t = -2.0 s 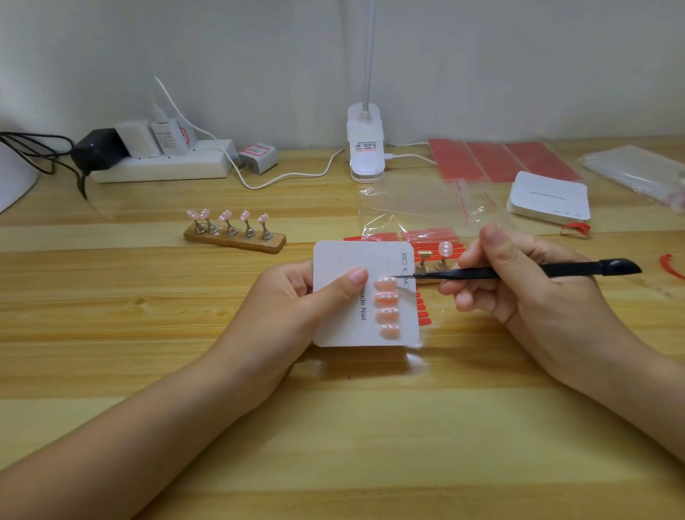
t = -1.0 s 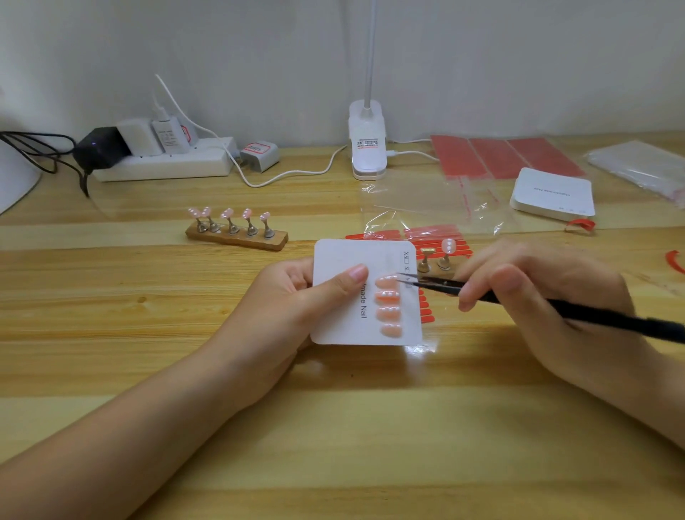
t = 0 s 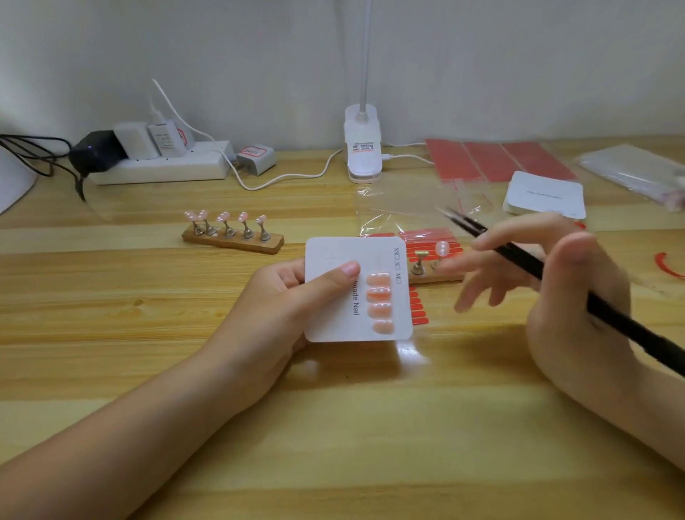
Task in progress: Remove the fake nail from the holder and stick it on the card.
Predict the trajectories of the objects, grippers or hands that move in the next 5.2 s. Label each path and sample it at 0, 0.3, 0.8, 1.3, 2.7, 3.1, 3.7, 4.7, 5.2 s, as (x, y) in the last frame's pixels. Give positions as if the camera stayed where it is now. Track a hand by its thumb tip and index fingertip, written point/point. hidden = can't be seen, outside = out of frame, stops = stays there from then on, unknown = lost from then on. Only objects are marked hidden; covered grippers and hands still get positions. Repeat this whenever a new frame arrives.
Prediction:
white nail display card: (365, 297) (366, 298) (371, 307) (422, 335) (423, 346) stops
black tweezers: (509, 295) (501, 292) (502, 294) (535, 279) (569, 231) (559, 235) (570, 235) (566, 242) (566, 243)
medium pink fake nail: (389, 288) (391, 289) (396, 296) (431, 306) (420, 320) stops
small pink fake nail: (388, 338) (389, 340) (395, 347) (474, 335) (463, 330) stops

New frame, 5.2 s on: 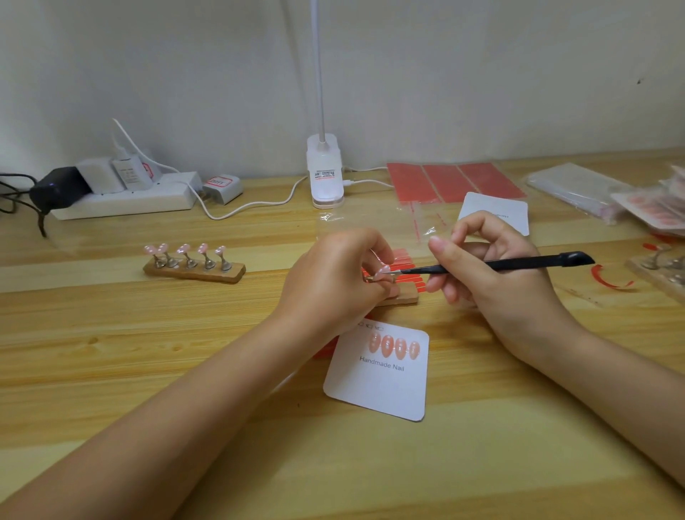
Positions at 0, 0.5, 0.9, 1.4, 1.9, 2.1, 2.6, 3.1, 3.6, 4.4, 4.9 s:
white nail display card: (378, 368) (378, 368) (378, 368) (379, 370) (342, 372) (342, 369) (343, 368) (345, 367) (346, 367) (328, 381) (336, 339)
black tweezers: (495, 265) (497, 258) (500, 259) (505, 259) (477, 287) (459, 304) (451, 311) (451, 315) (492, 291) (430, 352) (446, 314)
large pink fake nail: (383, 271) (390, 253) (395, 253) (395, 257) (363, 300) (350, 320) (345, 333) (348, 336) (351, 335) (345, 348) (348, 306)
medium pink fake nail: (375, 342) (375, 342) (375, 342) (379, 344) (357, 356) (357, 355) (358, 353) (358, 352) (357, 351) (347, 368) (353, 326)
small pink fake nail: (414, 351) (414, 351) (414, 351) (418, 359) (365, 397) (365, 394) (367, 392) (370, 390) (369, 390) (352, 414) (365, 372)
left hand: (401, 284)/(397, 262) (401, 288)/(397, 255) (377, 290)/(374, 251) (358, 384)/(349, 359) (295, 345)/(336, 333) (295, 345)/(334, 334) (295, 346)/(334, 332) (299, 345)/(334, 333) (305, 343)/(331, 331) (331, 405)/(350, 307) (322, 317)/(334, 311)
right hand: (430, 238)/(451, 244) (448, 222)/(470, 230) (451, 223)/(473, 229) (448, 224)/(471, 232) (413, 266)/(433, 268) (392, 287)/(413, 287) (384, 297)/(404, 297) (382, 304)/(403, 303) (442, 226)/(431, 261) (366, 332)/(390, 334) (368, 289)/(392, 292)

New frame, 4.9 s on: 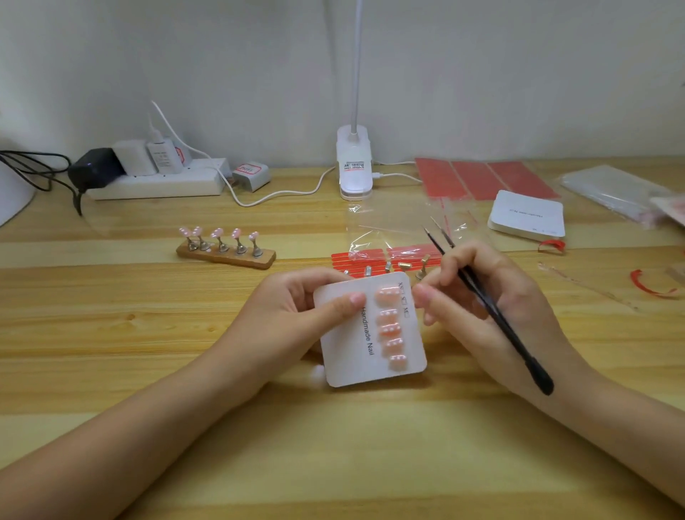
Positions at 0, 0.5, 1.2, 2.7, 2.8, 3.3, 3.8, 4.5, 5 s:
white nail display card: (370, 329) (360, 329) (362, 332) (360, 337) (358, 335) (361, 331) (373, 338) (377, 349) (379, 344)
black tweezers: (492, 309) (505, 282) (497, 288) (486, 290) (491, 291) (549, 273) (472, 311) (467, 314) (472, 308)
large pink fake nail: (387, 297) (375, 296) (378, 299) (376, 309) (375, 307) (375, 302) (388, 310) (389, 319) (392, 313)
medium pink fake nail: (387, 317) (376, 315) (378, 319) (377, 326) (376, 324) (378, 319) (391, 327) (394, 338) (396, 331)
small pink fake nail: (398, 363) (386, 360) (387, 364) (384, 372) (383, 370) (387, 366) (401, 375) (403, 384) (408, 379)
left hand: (364, 306)/(372, 300) (353, 300)/(364, 293) (354, 300)/(361, 301) (356, 303)/(368, 306) (359, 303)/(368, 302) (356, 303)/(367, 298) (369, 308)/(377, 301) (373, 321)/(381, 314) (372, 316)/(380, 310)
right hand: (410, 280)/(435, 285) (483, 240)/(446, 282) (461, 251)/(439, 286) (452, 256)/(438, 289) (452, 258)/(436, 293) (558, 191)/(464, 252) (390, 308)/(421, 288) (385, 318)/(415, 295) (400, 315)/(424, 285)

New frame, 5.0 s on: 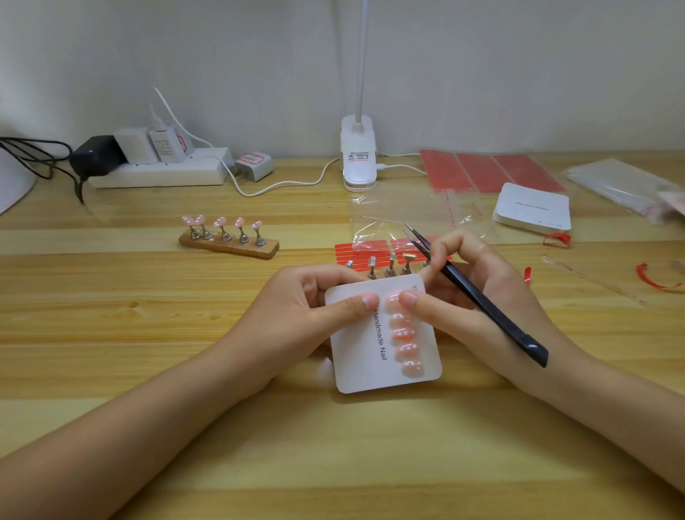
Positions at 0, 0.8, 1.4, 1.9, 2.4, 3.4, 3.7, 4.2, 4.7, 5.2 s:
white nail display card: (383, 333) (384, 320) (367, 310) stops
black tweezers: (478, 298) (505, 286) (528, 276) (505, 277) (507, 276) (534, 332) (527, 300) (495, 277) stops
large pink fake nail: (397, 302) (398, 289) (381, 281) stops
medium pink fake nail: (400, 321) (400, 306) (383, 298) (384, 298) (385, 298) (385, 303) (384, 300) stops
small pink fake nail: (412, 369) (414, 351) (393, 343) stops
left hand: (378, 305)/(385, 299) (380, 308)/(383, 289) (364, 298)/(367, 274) stops

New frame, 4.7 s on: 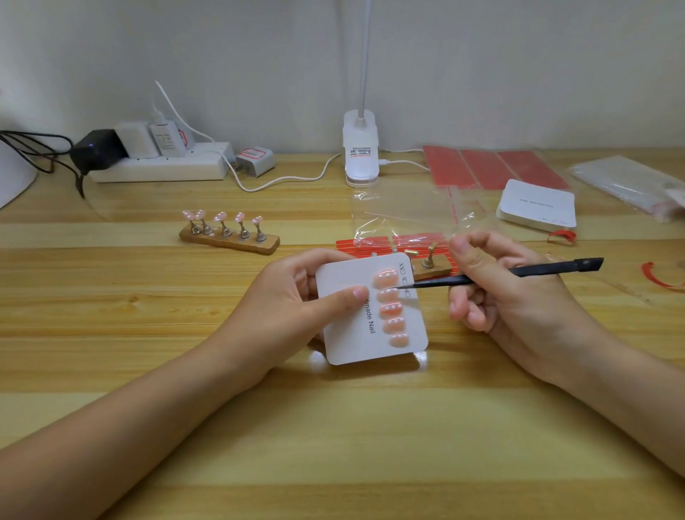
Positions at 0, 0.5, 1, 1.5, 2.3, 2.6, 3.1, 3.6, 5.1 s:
white nail display card: (371, 309) (371, 308) (368, 307) (374, 307) (374, 307) (375, 310) (375, 312) (379, 312) (372, 282)
black tweezers: (500, 276) (501, 276) (556, 271) (500, 292) (501, 294) (499, 295) (502, 301) (507, 297) (569, 272)
large pink fake nail: (386, 279) (385, 277) (381, 276) (388, 278) (389, 278) (390, 281) (394, 282) (395, 281) (389, 254)
medium pink fake nail: (389, 295) (388, 293) (384, 292) (392, 294) (391, 294) (392, 297) (394, 300) (396, 299) (391, 271)
small pink fake nail: (399, 340) (399, 338) (396, 337) (401, 341) (401, 343) (402, 344) (400, 348) (407, 346) (397, 317)
left hand: (367, 294)/(371, 270) (367, 296)/(370, 273) (363, 297)/(368, 272) (378, 304)/(375, 273) (384, 305)/(373, 280) (383, 303)/(372, 284) (388, 307)/(375, 283) (387, 309)/(380, 281) (376, 299)/(377, 271)
right hand: (457, 245)/(450, 252) (458, 245)/(454, 252) (504, 204)/(497, 241) (401, 293)/(426, 274) (391, 297)/(425, 277) (407, 298)/(425, 277) (402, 301)/(431, 284) (409, 300)/(434, 280) (514, 203)/(487, 239)

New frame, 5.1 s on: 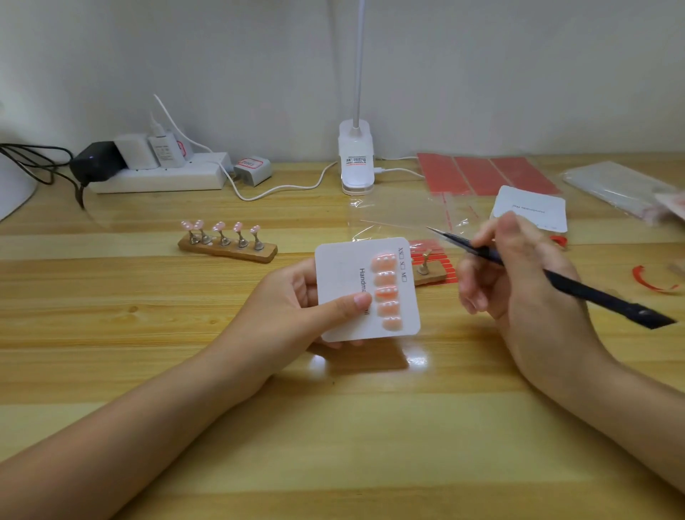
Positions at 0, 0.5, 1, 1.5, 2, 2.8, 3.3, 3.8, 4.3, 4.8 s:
white nail display card: (367, 289) (358, 282) stops
black tweezers: (554, 279) (521, 292) (508, 289) (505, 291) (524, 354) (492, 290) (491, 291) (491, 290) (493, 290) (503, 289)
large pink fake nail: (383, 263) (372, 256) stops
medium pink fake nail: (385, 279) (374, 272) stops
small pink fake nail: (392, 324) (384, 314) (385, 312) (383, 310) (377, 310) (382, 315) stops
left hand: (371, 306)/(372, 279) (361, 298)/(363, 274) stops
right hand: (501, 213)/(477, 248) (483, 230)/(470, 294) (481, 234)/(465, 286) (474, 238)/(458, 287) (435, 282)/(427, 325) (457, 241)/(454, 288) (457, 243)/(455, 289) (456, 243)/(452, 286) (456, 244)/(452, 290) (462, 240)/(458, 290)

